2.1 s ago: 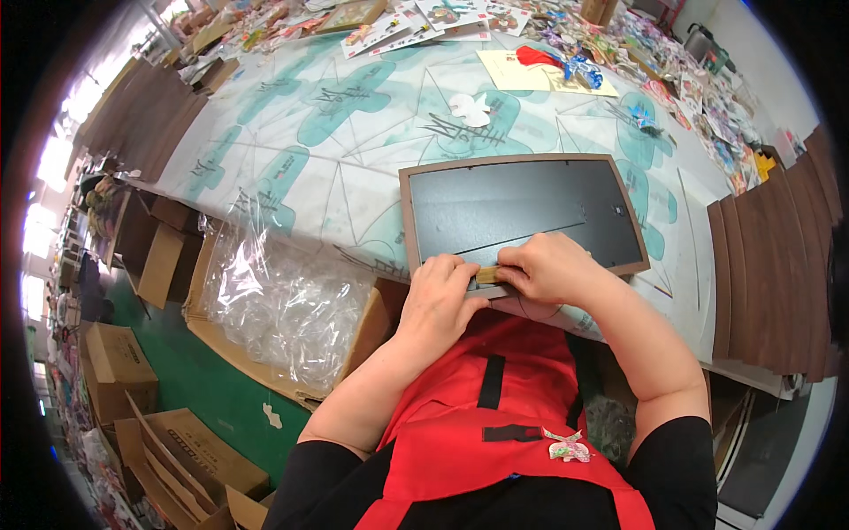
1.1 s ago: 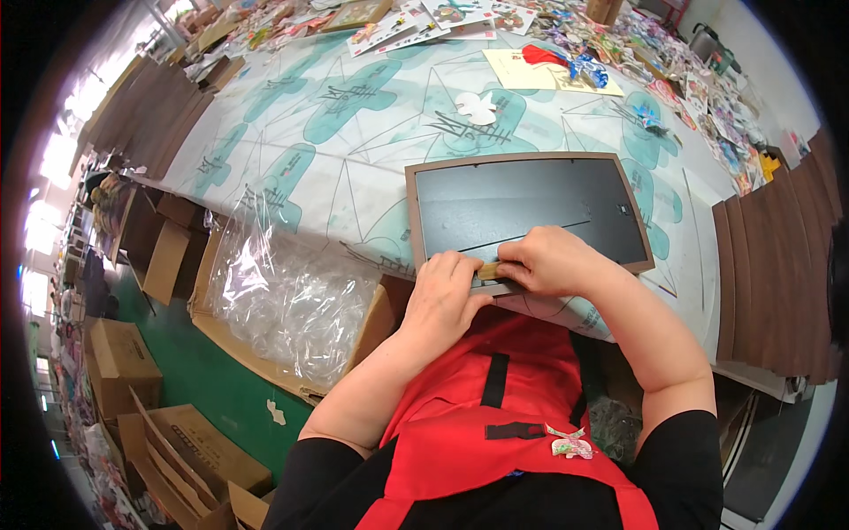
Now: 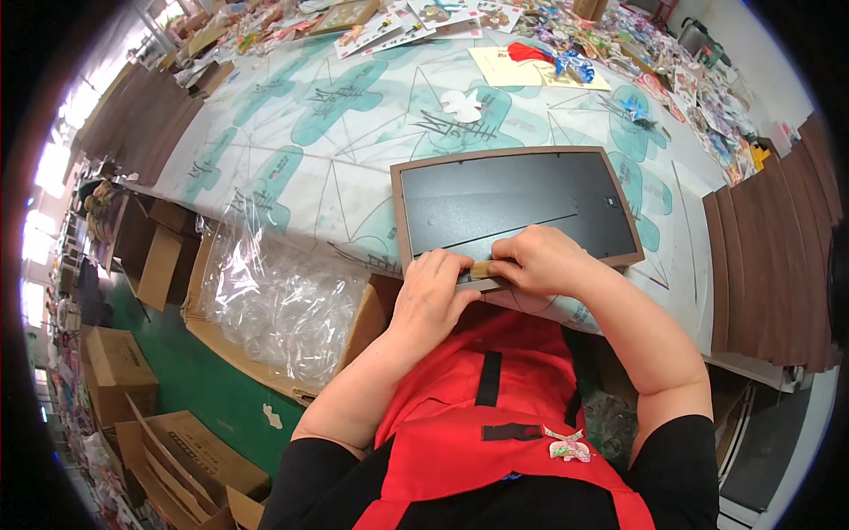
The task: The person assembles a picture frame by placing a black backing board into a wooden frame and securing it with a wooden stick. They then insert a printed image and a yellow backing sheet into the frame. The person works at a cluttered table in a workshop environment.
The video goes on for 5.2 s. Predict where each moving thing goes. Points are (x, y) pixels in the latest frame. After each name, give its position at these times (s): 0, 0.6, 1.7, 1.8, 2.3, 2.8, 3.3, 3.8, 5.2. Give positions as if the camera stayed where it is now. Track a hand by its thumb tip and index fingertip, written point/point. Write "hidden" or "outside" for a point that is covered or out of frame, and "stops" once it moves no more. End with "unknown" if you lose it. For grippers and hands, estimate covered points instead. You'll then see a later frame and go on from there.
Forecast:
brown wooden picture frame: (516, 213) (524, 219) (538, 229) stops
black backing board with stand: (516, 211) (524, 218) (538, 229) stops
flat wooden stick: (488, 269) (577, 263) (497, 176) (494, 175) (519, 156) (541, 139) stops
left hand: (471, 293)/(468, 265) (436, 205)/(428, 172) (487, 207)/(465, 175) (486, 206)/(465, 172) (489, 206)/(467, 170) (487, 207)/(466, 170) (490, 213)/(467, 172) stops
right hand: (495, 269)/(510, 267) (564, 270)/(568, 271) (504, 177)/(495, 168) (502, 174)/(493, 167) (504, 185)/(497, 168) (551, 150)/(541, 139) stops

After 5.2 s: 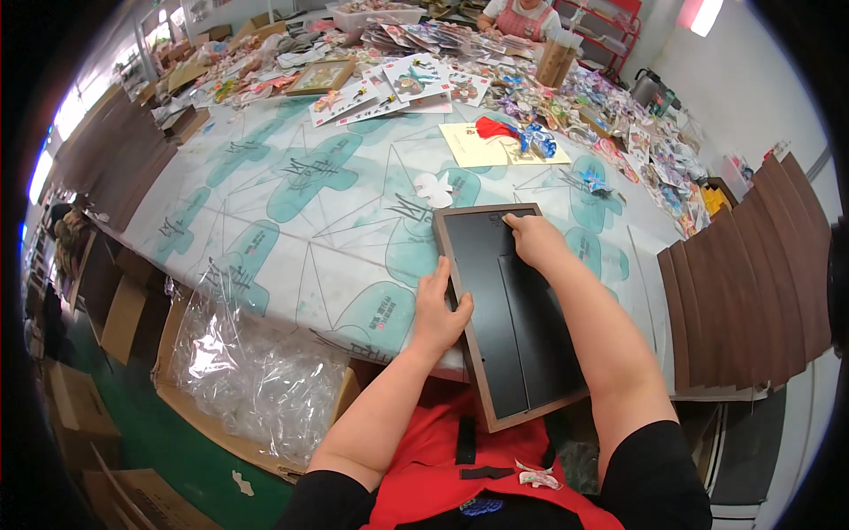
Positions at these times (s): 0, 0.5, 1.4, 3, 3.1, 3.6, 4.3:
flat wooden stick: (508, 220) (526, 219) (516, 237) (517, 241) (521, 240) (509, 229) (492, 213)
left hand: (468, 299)/(444, 262) (469, 296)/(448, 258) (519, 234)/(503, 237) (521, 237)/(509, 242) (521, 235)/(512, 235) (511, 219)/(497, 215) (495, 215)/(486, 211)
right hand: (520, 233)/(512, 224) (528, 229)/(523, 215) (560, 325)/(571, 296) stops

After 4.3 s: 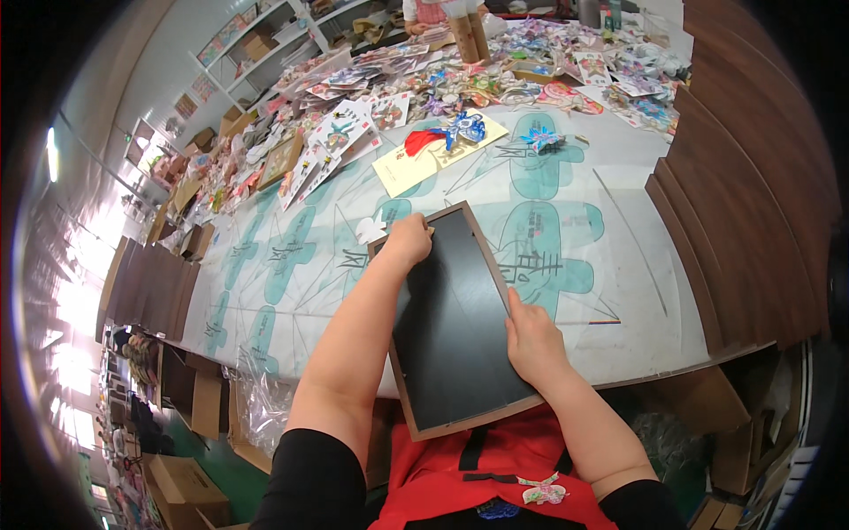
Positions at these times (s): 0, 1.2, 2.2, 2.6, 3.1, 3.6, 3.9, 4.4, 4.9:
flat wooden stick: (427, 231) (426, 204) (429, 246) (428, 367) (445, 373) (464, 360) (475, 370) (481, 344) (327, 338)
left hand: (429, 232)/(423, 231) (427, 210)/(421, 206) (457, 237)/(446, 234) (470, 339)/(466, 322) (492, 356)/(493, 346) (495, 357)/(500, 352) (501, 362)/(506, 352) (510, 357)/(517, 354) (338, 328)/(333, 317)
right hand: (510, 324)/(513, 291) (506, 334)/(514, 295) (510, 324)/(517, 289) (529, 339)/(532, 322) (536, 333)/(531, 323) (531, 338)/(525, 326) (528, 338)/(522, 326) (528, 337)/(522, 328) (522, 341)/(528, 341)

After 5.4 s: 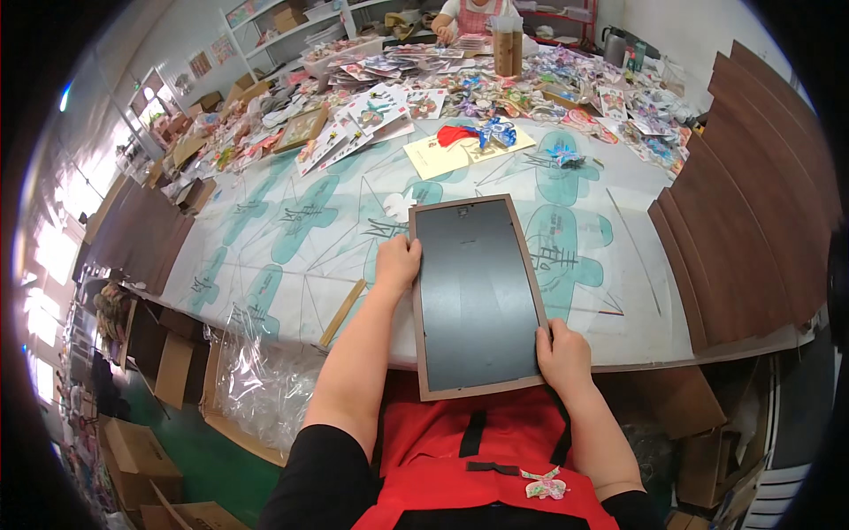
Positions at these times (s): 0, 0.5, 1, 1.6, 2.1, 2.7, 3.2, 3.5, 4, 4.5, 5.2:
brown wooden picture frame: (478, 294) (480, 293) (477, 293) (481, 296) (485, 289) (481, 289) (480, 292) (523, 274) stops
black backing board with stand: (478, 294) (480, 293) (477, 293) (481, 296) (485, 289) (481, 289) (369, 211) (323, 262) (323, 270) stops
yellow card with blue kite and red tassel: (468, 148) (468, 148) (468, 148) (468, 148) (468, 148) (468, 148) (468, 148) (468, 148) (468, 148) (469, 150) (445, 121)
left hand: (423, 240)/(407, 249) (426, 335)/(416, 316) (426, 325)/(414, 315) (427, 327)/(418, 315) (450, 375)/(442, 345) (474, 329)/(460, 306) (296, 267)/(306, 236) (283, 276)/(289, 263) (411, 198)/(423, 188) (435, 201)/(437, 191) (392, 152)/(391, 152)
right hand: (541, 332)/(548, 329) (514, 239)/(529, 238) (515, 218)/(527, 219) (484, 205)/(489, 201) (517, 248)/(517, 235) (547, 354)/(544, 334) (547, 358)/(547, 332) (538, 361)/(551, 324) (564, 344)/(577, 305) (576, 343)/(588, 309) (578, 340)/(589, 308)

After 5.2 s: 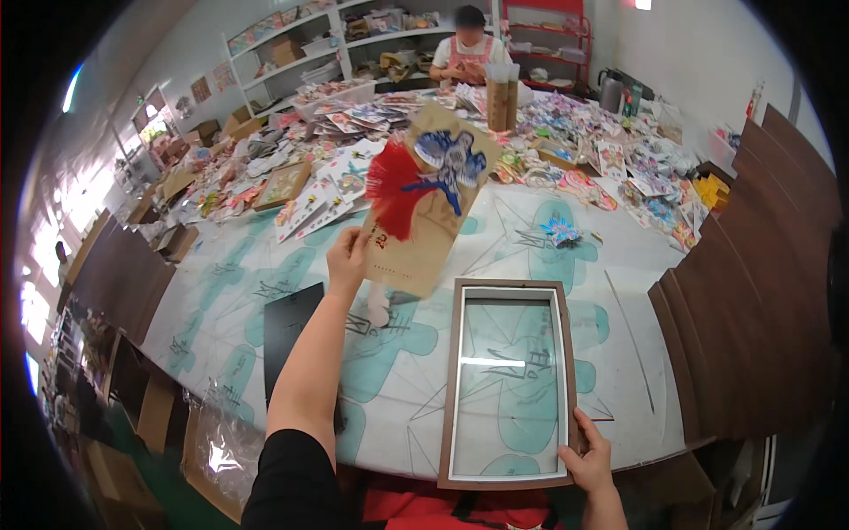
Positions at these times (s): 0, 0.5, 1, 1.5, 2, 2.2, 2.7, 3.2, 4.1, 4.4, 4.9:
yellow card with blue kite and red tassel: (424, 199) (387, 280) (310, 407) (369, 481) (250, 474) (252, 428) (314, 457) (340, 418) (545, 392) (534, 375) (528, 366)
left hand: (365, 236)/(364, 234) (313, 366)/(321, 359) (328, 419)/(307, 403) (350, 477)/(345, 471) (300, 517)/(218, 460) (296, 502)/(235, 450) (205, 509)/(215, 467) (250, 465)/(264, 440) (306, 467)/(316, 459) (293, 465)/(300, 456) (283, 445)/(286, 438)
right hand: (562, 447)/(577, 411) (511, 376)/(518, 322) (406, 451)/(388, 424) (405, 435)/(407, 403) (346, 504)/(326, 480) (341, 518)/(309, 490) (379, 471)/(374, 467) (424, 465)/(420, 457) (593, 387)/(587, 369) (579, 358)/(574, 344) (574, 350)/(569, 338)

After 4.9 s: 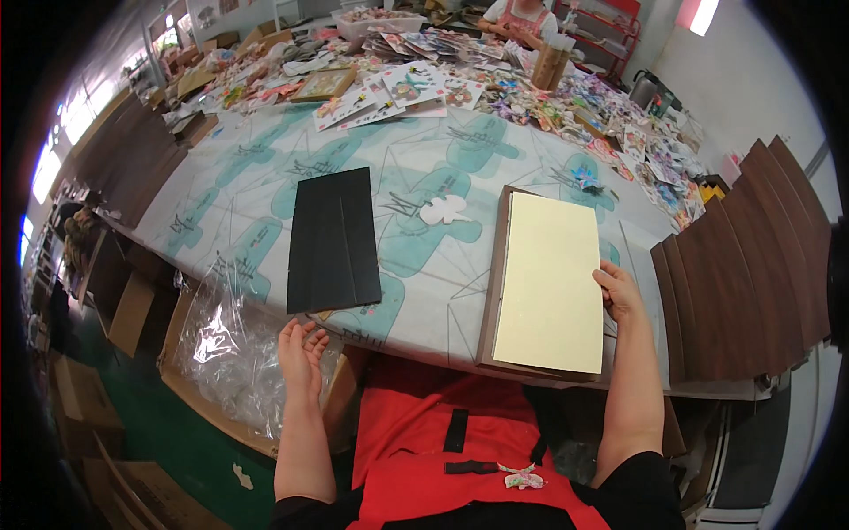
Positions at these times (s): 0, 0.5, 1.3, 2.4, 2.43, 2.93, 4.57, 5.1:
brown wooden picture frame: (543, 281) (543, 281) (543, 281) (543, 281) (543, 281) (538, 281) (514, 282) (514, 282)
black backing board with stand: (333, 240) (329, 236) (383, 234) (542, 278) (542, 279) (537, 281) (514, 282) (514, 282)
flat wooden stick: (322, 315) (322, 315) (322, 315) (322, 315) (322, 315) (322, 315) (507, 345) (481, 315)
left hand: (295, 325)/(297, 320) (281, 301)/(284, 303) (312, 307)/(311, 307) (456, 348)/(461, 331) (456, 349)/(462, 331) (492, 343)/(488, 304) (495, 362)/(492, 349) (498, 386)/(497, 343)
right hand: (595, 271)/(589, 263) (587, 272)/(589, 260) (556, 254)/(574, 230) (589, 303)/(590, 283) (588, 303)/(590, 285) (570, 335)/(586, 307) (514, 350)/(502, 334) (493, 324)/(477, 308)

